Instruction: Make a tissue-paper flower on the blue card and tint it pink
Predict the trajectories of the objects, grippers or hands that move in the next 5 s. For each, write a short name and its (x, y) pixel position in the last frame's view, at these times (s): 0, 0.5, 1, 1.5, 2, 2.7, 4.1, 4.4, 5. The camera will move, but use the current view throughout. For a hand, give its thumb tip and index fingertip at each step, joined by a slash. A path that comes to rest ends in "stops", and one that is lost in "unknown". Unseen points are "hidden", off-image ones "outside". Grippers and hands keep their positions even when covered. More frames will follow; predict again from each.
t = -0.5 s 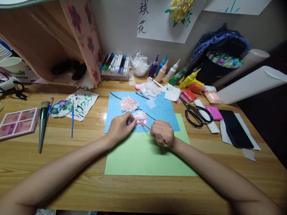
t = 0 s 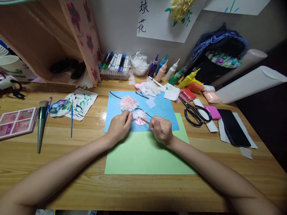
wooden craft stick: (152, 125) (150, 112) (151, 115) (147, 106) (168, 91) (155, 114) (170, 118) (158, 115) (160, 124)
small white tissue square: hidden hidden hidden hidden (160, 94) (145, 120) (142, 119) stops
left hand: (132, 113)/(132, 120) (132, 113)/(132, 121) (132, 114)/(132, 121) (133, 114)/(131, 122) (133, 118)/(129, 127) (139, 125)/(139, 119) (137, 121)/(137, 123) stops
right hand: (156, 120)/(153, 133) (148, 96)/(152, 116) (149, 102)/(153, 122) (144, 88)/(147, 108) (165, 90)/(165, 98) (153, 124)/(157, 121) (173, 123)/(164, 122) (157, 123)/(153, 116) (159, 123)/(154, 128)

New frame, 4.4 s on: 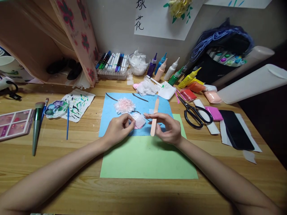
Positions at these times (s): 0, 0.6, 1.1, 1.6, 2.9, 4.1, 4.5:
wooden craft stick: (155, 118) (157, 126) (153, 122) (147, 112) (159, 115) (163, 129) (161, 129)
small white tissue square: (152, 112) (152, 112) (152, 112) hidden (151, 117) (136, 124) (138, 123)
left hand: (134, 123)/(133, 125) (134, 122)/(132, 124) (130, 118)/(129, 122) (130, 118)/(129, 123) (127, 120)/(121, 127) (140, 126)/(135, 131) (140, 126)/(135, 130)
right hand: (154, 125)/(150, 118) (156, 126)/(151, 131) (151, 121)/(148, 128) (145, 108)/(146, 121) (153, 120)/(153, 117) (170, 124)/(164, 137) (165, 124)/(161, 136)

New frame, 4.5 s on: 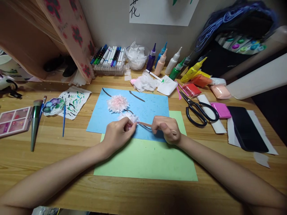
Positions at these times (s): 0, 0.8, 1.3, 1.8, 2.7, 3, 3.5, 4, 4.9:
wooden craft stick: (156, 128) (149, 122) (144, 110) (142, 112) (155, 82) (168, 78) (166, 95) (168, 93) (162, 129)
small white tissue square: (132, 121) (129, 118) (127, 118) (126, 118) hidden hidden hidden hidden hidden
bunch of white tissue squares: hidden hidden hidden hidden (145, 79) (147, 81) (149, 94) stops
small white tissue square: hidden hidden hidden hidden hidden hidden hidden (159, 91) (133, 120)
left hand: (135, 124)/(131, 128) (107, 120)/(103, 126) (107, 121)/(103, 126) (107, 121)/(103, 127) (108, 122)/(106, 130) (108, 122)/(107, 129) (109, 122)/(107, 129) (108, 122)/(106, 128) (134, 124)/(133, 124)
right hand: (160, 122)/(156, 135) (155, 114)/(152, 129) (137, 96)/(148, 115) (134, 100)/(145, 118) (154, 84)/(151, 83) (163, 83)/(161, 83) (161, 101)/(161, 100) (163, 97)/(163, 98) (170, 132)/(158, 135)

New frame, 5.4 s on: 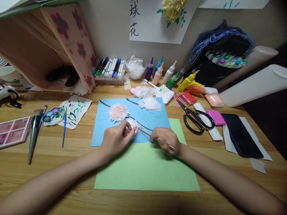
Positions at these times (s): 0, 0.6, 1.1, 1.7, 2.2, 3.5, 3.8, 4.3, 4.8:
wooden craft stick: (157, 139) (151, 125) (154, 118) (154, 103) (161, 105) (147, 130) (160, 131) (155, 135) (147, 120)
bunch of white tissue squares: (150, 104) (150, 104) (150, 104) (150, 104) (147, 103) (145, 110) stops
small white tissue square: hidden hidden hidden hidden (152, 101) (138, 137) (135, 131) (133, 128) (131, 124)
left hand: (132, 128)/(128, 130) (118, 126)/(116, 131) (118, 127)/(116, 131) (118, 129)/(116, 133) (118, 129)/(116, 133) (133, 138)/(134, 136) (132, 132)/(131, 133) (132, 129)/(129, 130) (126, 125)/(124, 132)
right hand: (159, 139)/(152, 144) (149, 115)/(149, 129) (151, 108)/(152, 123) (149, 107)/(150, 106) (156, 105)/(155, 104) (141, 137)/(146, 135) (167, 126)/(161, 139) (155, 133)/(155, 143) (140, 107)/(146, 125)

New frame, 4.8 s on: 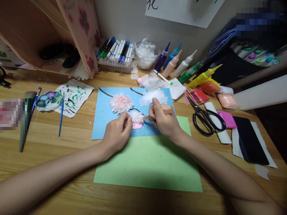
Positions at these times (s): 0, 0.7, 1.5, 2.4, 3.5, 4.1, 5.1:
wooden craft stick: (158, 115) (168, 104) (161, 122) (150, 147) (144, 133) (144, 145) (139, 130)
blue card with tissue flowers: (134, 112) (133, 114) (133, 117) stops
small white tissue square: hidden (157, 103) (138, 125) (130, 127) (130, 126) (131, 126) (123, 125)
left hand: (131, 119)/(129, 125) (128, 124)/(124, 131) (131, 134)/(134, 123) (123, 130)/(123, 130) (123, 127)/(122, 130) (123, 125)/(122, 126) (123, 125)/(122, 126)
right hand: (152, 99)/(156, 120) (160, 108)/(162, 105) (150, 128)/(153, 127) (149, 153)/(142, 149) (145, 142)/(139, 141) (141, 149)/(142, 153) (134, 117)/(141, 139)

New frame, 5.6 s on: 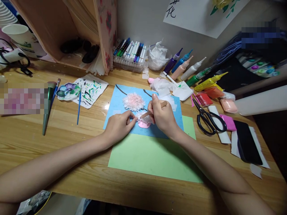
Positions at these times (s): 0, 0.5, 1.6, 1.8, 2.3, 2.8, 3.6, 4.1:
wooden craft stick: (154, 110) (172, 114) (160, 130) (160, 129) (160, 137) (156, 132) (157, 121) (156, 113)
small white tissue square: (117, 112) (117, 112) (138, 130) (142, 124) (145, 122) (145, 120) (144, 117) (146, 117)
left hand: (136, 119)/(133, 120) (117, 107)/(114, 107) (138, 127)/(133, 129) (139, 123)/(135, 124) (138, 121)/(135, 121) (138, 118)/(135, 117) (136, 116)/(134, 115) (136, 115)/(134, 115)
right hand: (152, 94)/(154, 115) (181, 107)/(171, 120) (164, 127)/(158, 138) (163, 125)/(157, 136) (164, 141)/(160, 146) (159, 133)/(155, 141) (156, 110)/(157, 129) (158, 94)/(160, 116)

